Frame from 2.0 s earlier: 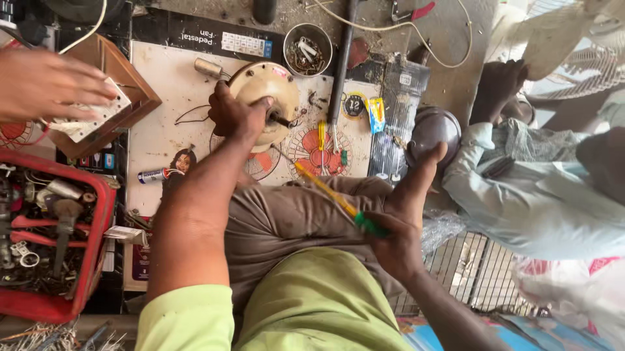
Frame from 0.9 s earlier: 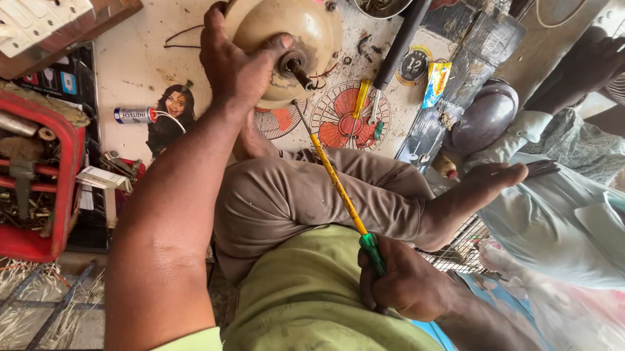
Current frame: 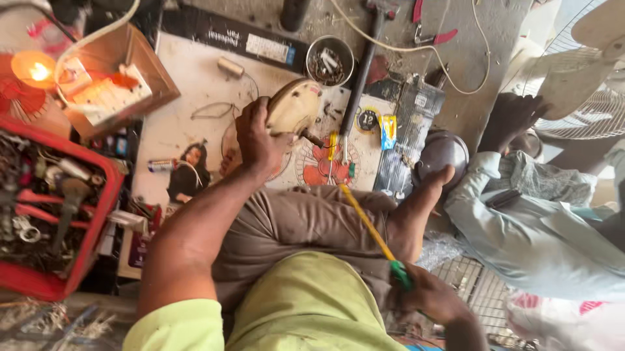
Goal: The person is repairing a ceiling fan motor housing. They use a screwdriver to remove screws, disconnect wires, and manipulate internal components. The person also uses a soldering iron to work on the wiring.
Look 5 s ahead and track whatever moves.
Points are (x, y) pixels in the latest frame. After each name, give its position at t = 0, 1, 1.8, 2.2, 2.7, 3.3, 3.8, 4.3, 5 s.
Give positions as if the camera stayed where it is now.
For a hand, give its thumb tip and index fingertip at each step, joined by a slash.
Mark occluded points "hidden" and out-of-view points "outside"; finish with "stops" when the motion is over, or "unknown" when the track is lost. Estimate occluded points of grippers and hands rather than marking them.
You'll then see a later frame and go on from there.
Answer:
beige ceiling fan motor housing: (293, 112) (267, 118) (262, 115) (261, 115) (262, 115) (265, 121) (262, 115) (259, 122) (254, 126)
long yellow screwdriver with green handle: (376, 237) (351, 224) (330, 216) (334, 213) (324, 213) (338, 223) (332, 215) (331, 228) (326, 223)
left hand: (292, 136)/(266, 97) (267, 125)/(255, 86) (267, 116)/(243, 75) (258, 109)/(238, 69) (274, 115)/(236, 71) (267, 118)/(229, 89) (271, 115)/(232, 74) (272, 124)/(230, 88) (270, 120)/(217, 90)
right hand: (401, 301)/(389, 282) (372, 266)/(373, 245) (354, 256)/(355, 237) (365, 236)/(356, 229) (343, 252)/(343, 233) (373, 248)/(364, 245) (358, 259)/(360, 242) (365, 290)/(362, 277) (365, 302)/(351, 280)

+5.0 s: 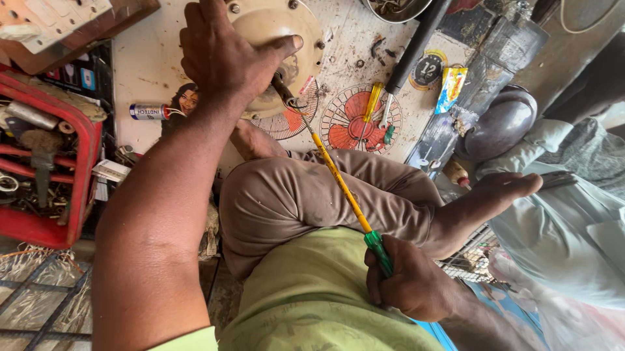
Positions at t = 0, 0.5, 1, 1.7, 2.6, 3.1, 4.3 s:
beige ceiling fan motor housing: (270, 51) (270, 45) (281, 24) (278, 42) (272, 45) (300, 43) (283, 40)
long yellow screwdriver with green handle: (350, 197) (350, 190) (358, 161) (343, 182) (344, 197) (371, 179) (369, 178)
left hand: (292, 43)/outside (290, 50)/outside (293, 34)/outside (296, 50)/outside (293, 51)/(221, 1) (293, 78)/(269, 5) (276, 65)/(253, 20)
right hand: (380, 294)/(369, 266) (382, 281)/(366, 244) (381, 211)/(389, 189) (364, 253)/(364, 242) (368, 293)/(359, 269) (381, 250)/(377, 225) (390, 229)/(396, 208)

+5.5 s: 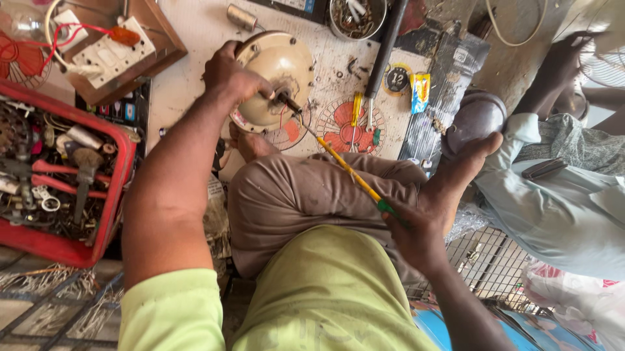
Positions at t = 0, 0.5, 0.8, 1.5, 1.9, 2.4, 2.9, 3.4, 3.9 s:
beige ceiling fan motor housing: (273, 80) (280, 71) (284, 70) (277, 81) (280, 68) (281, 70) (278, 79) (278, 93) (276, 95)
long yellow screwdriver with green handle: (359, 180) (362, 175) (357, 179) (340, 198) (350, 173) (356, 182) (347, 191) (356, 193) (356, 180)
left hand: (271, 91)/(243, 54) (283, 81)/(244, 36) (289, 83)/(245, 34) (282, 88)/(233, 48) (282, 77)/(234, 38) (288, 80)/(238, 36) (286, 88)/(235, 52) (280, 89)/(245, 82) (272, 88)/(242, 75)
right hand: (387, 215)/(385, 198) (389, 209)/(391, 192) (392, 223)/(388, 205) (373, 288)/(369, 269) (394, 240)/(382, 224) (385, 237)/(386, 218) (381, 270)/(378, 256) (407, 279)/(388, 256) (397, 243)/(383, 236)

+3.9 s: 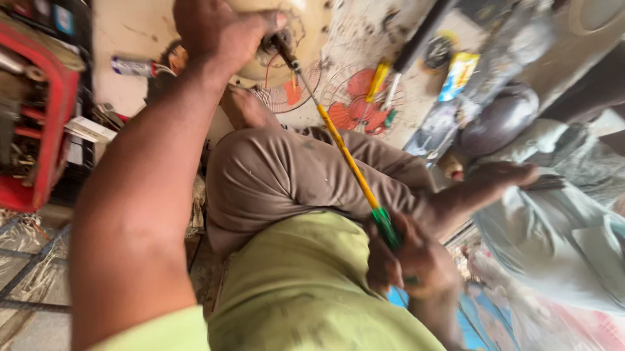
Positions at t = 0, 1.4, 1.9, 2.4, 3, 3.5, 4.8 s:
beige ceiling fan motor housing: (278, 27) (294, 11) (290, 0) (333, 28) (322, 46) (317, 47) (324, 44)
long yellow screwdriver with green handle: (357, 175) (339, 181) (344, 185) (507, 66) (462, 23) (477, 7) (477, 7)
left hand: (275, 17)/outside (294, 24)/outside (289, 4)/outside (341, 46)/outside (337, 48)/outside (335, 53)/outside (309, 34)/outside
right hand: (384, 253)/(371, 238) (354, 270)/(360, 255) (359, 263)/(358, 245) (419, 159)/(429, 143) (409, 52)/(407, 51) (367, 61)/(358, 62) (352, 70)/(355, 47)

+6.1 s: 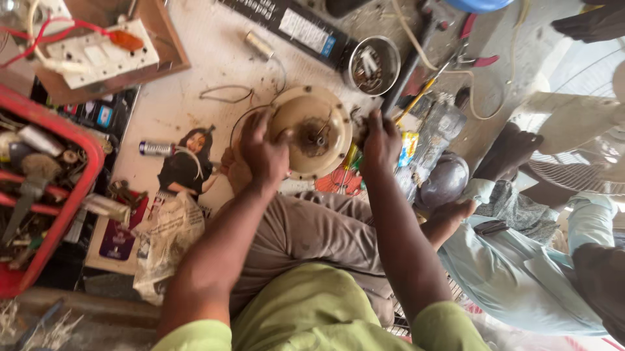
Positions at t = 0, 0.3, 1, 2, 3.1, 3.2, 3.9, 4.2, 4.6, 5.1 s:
beige ceiling fan motor housing: (309, 133) (311, 128) (319, 104) (282, 104) (301, 116) (300, 120) (302, 116) (303, 122) (304, 130) (303, 129)
small wire connector with ring bracket: hidden hidden hidden hidden hidden hidden hidden outside (300, 53) (303, 184)
left hand: (292, 128)/(266, 108) (346, 135)/(327, 120) (388, 168)/(376, 165) (347, 135)/(333, 150) (343, 146)/(332, 159) (340, 147)/(331, 159) outside outside (303, 60)/(306, 27) (308, 181)/(300, 167)
right hand: (368, 113)/(361, 118) (345, 141)/(324, 147) (288, 130)/(291, 129) (358, 206)/(358, 201) (338, 166)/(361, 145) (330, 161)/(363, 134) (313, 172)/(352, 143) (314, 172)/(350, 142) (334, 156)/(342, 139) (348, 163)/(357, 156)

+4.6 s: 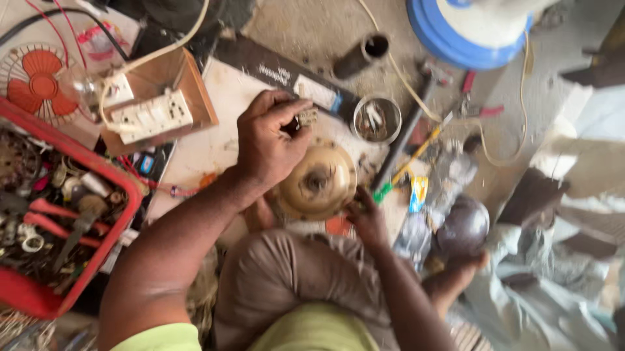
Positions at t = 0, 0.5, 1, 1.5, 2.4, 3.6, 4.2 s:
small yellow tester screwdriver: hidden (354, 197) (355, 195) (380, 204) (380, 228) (382, 205) (379, 194)
small wire connector with ring bracket: (305, 118) (313, 229) (316, 214) (324, 210) (348, 225) (347, 193) (342, 186)
left hand: (309, 123)/(309, 98) (317, 226)/(311, 213) (303, 220)/(302, 211) (321, 215)/(319, 197) (251, 78)/(250, 75) (344, 199)/(331, 196) (341, 190)/(324, 186)
right hand: (348, 202)/(357, 185) (363, 209)/(372, 201) (351, 197)/(364, 191) (363, 215)/(364, 197) (363, 226)/(361, 220) (366, 204)/(359, 191) (360, 194)/(354, 183)

